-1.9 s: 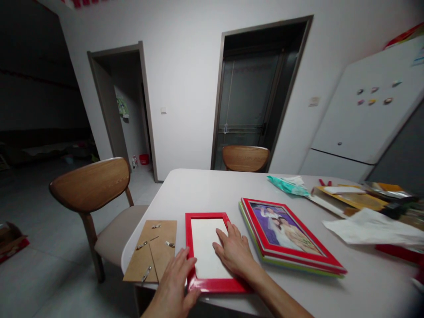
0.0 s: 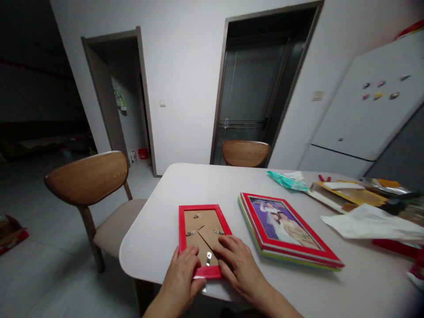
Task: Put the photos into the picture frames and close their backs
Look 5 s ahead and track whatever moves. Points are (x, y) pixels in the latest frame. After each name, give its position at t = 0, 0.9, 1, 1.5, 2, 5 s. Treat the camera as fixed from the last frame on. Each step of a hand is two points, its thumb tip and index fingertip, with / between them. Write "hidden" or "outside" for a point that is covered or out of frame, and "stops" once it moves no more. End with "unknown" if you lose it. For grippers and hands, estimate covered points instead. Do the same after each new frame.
red picture frame (red-dress wedding photo): (204, 238) (203, 239) (203, 239) (202, 241) (202, 240) (322, 199)
brown backing board with stand: (204, 237) (202, 237) (202, 236) (201, 238) (203, 237) (289, 197)
left hand: (201, 280)/(203, 269) (197, 278)/(199, 266) (197, 278)/(199, 266) (194, 282)/(197, 253) (195, 281)/(198, 262) (275, 247)/(259, 224)
right hand: (221, 260)/(211, 250) (219, 241)/(217, 235) (218, 239)/(218, 237) (209, 242)/(207, 242) (190, 229)/(188, 231) (298, 218)/(278, 208)

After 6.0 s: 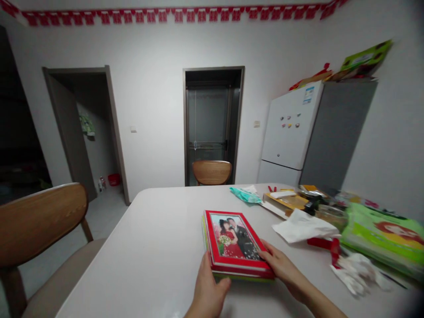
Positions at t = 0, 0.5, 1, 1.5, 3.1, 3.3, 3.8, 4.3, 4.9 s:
red picture frame (red-dress wedding photo): (235, 238) (162, 224) (146, 228) (146, 228) (163, 228) (164, 237) (173, 305) outside (173, 302)
brown backing board with stand: hidden hidden hidden hidden hidden hidden (172, 300) (170, 314) (172, 294)
wedding photo with red dress: (234, 237) (163, 222) (149, 226) (149, 226) (163, 226) (164, 235) hidden hidden hidden
red picture frame (purple wedding photo): (238, 274) (166, 246) (161, 225) stops
green picture frame: (240, 278) (168, 251) (158, 249) stops
left hand: (224, 279)/(212, 248) (152, 250)/(152, 234) (142, 240)/(133, 225) (160, 238)/(150, 206) (142, 240)/(143, 238) (146, 248)/(149, 247) outside outside outside/(184, 311)
right hand: (256, 247)/(249, 237) (184, 229)/(183, 224) (179, 218)/(185, 202) (162, 232)/(169, 205) (167, 252)/(165, 243) (164, 268)/(163, 258) (197, 255)/(191, 242) (194, 279)/(188, 264) (195, 273)/(191, 262)

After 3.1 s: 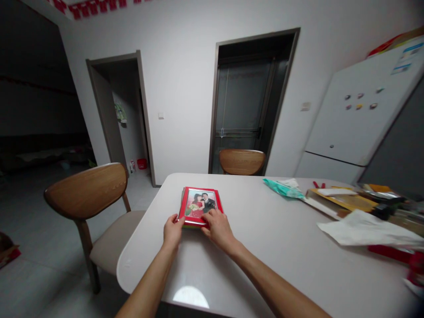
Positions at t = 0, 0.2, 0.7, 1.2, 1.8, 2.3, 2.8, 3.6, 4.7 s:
red picture frame (red-dress wedding photo): (201, 206) (202, 213) (226, 267) (213, 278) (213, 267) stops
brown backing board with stand: hidden hidden (223, 266) (214, 276) (213, 261) (211, 263) stops
left hand: (181, 213)/(180, 212) (186, 220)/(187, 220) (225, 300)/(230, 283) outside/(258, 317) (224, 297)/(225, 276) (188, 268)/(185, 248) stops
right hand: (204, 227)/(202, 219) (202, 239)/(201, 231) (245, 232)/(233, 221) (232, 254)/(224, 240) (232, 250)/(226, 240) (227, 252)/(223, 248) (190, 253)/(191, 255) (203, 236)/(200, 233) (214, 271)/(206, 258)

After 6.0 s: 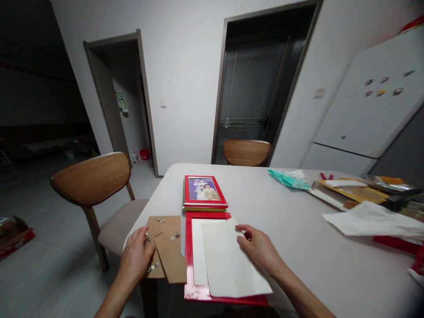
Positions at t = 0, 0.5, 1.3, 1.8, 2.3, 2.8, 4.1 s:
red picture frame (red-dress wedding photo): (215, 255) (217, 255) (228, 255) (236, 255) (234, 256) (234, 257) (227, 250)
white paper sheet: (231, 258) (216, 252) (218, 240) hidden hidden hidden (233, 248)
left hand: (154, 243)/(152, 228) (179, 261)/(185, 245) (246, 269)/(229, 225) (169, 251)/(165, 231) (178, 271)/(183, 248) (190, 277)/(204, 258) (217, 304)/(218, 264)
right hand: (240, 235)/(235, 228) (229, 237)/(228, 226) (240, 223)/(241, 207) (249, 233)/(246, 221) (249, 235)/(246, 227) (243, 236)/(238, 227) (241, 229)/(232, 216)

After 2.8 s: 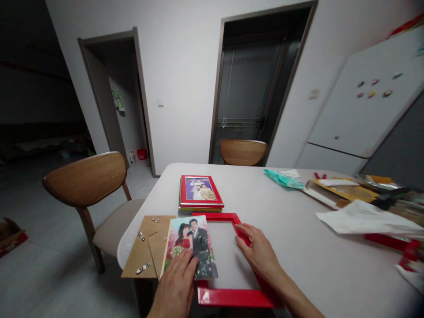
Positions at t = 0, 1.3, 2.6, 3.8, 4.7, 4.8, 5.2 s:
red picture frame (red-dress wedding photo): (229, 257) (220, 251) (220, 251) (220, 251) (209, 248) (210, 247) (205, 246)
brown backing board with stand: (149, 245) (149, 245) (151, 247) (211, 246) (209, 247) stops
left hand: (185, 278)/(199, 258) (212, 305)/(213, 264) (138, 276)/(144, 254) (212, 309)/(210, 274) (205, 305)/(203, 277) (204, 304)/(203, 279) (204, 307)/(202, 287)
right hand: (238, 236)/(234, 226) (236, 228)/(228, 215) (164, 272)/(168, 251) (228, 265)/(221, 255) (217, 235)/(212, 231) (209, 228)/(205, 226) (201, 217)/(204, 219)

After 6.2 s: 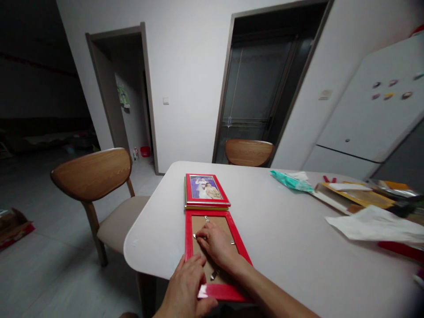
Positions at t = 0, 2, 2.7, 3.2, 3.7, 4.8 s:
red picture frame (red-dress wedding photo): (215, 252) (248, 237) (284, 237) stops
wedding photo with red dress: hidden (249, 235) (281, 235) (285, 235) stops
red picture frame (purple wedding photo): (207, 189) (207, 189) (207, 189) (207, 189) (212, 193) (218, 252)
left hand: (211, 308)/(209, 286) (247, 286)/(220, 240) (271, 263)/(271, 237) (205, 213)/(203, 196) (205, 218)/(205, 206) (195, 244)/(187, 221)
right hand: (199, 237)/(196, 240) (262, 239)/(259, 223) (299, 228)/(292, 220) (253, 210)/(250, 203) (235, 196)/(231, 197) (212, 301)/(199, 281)

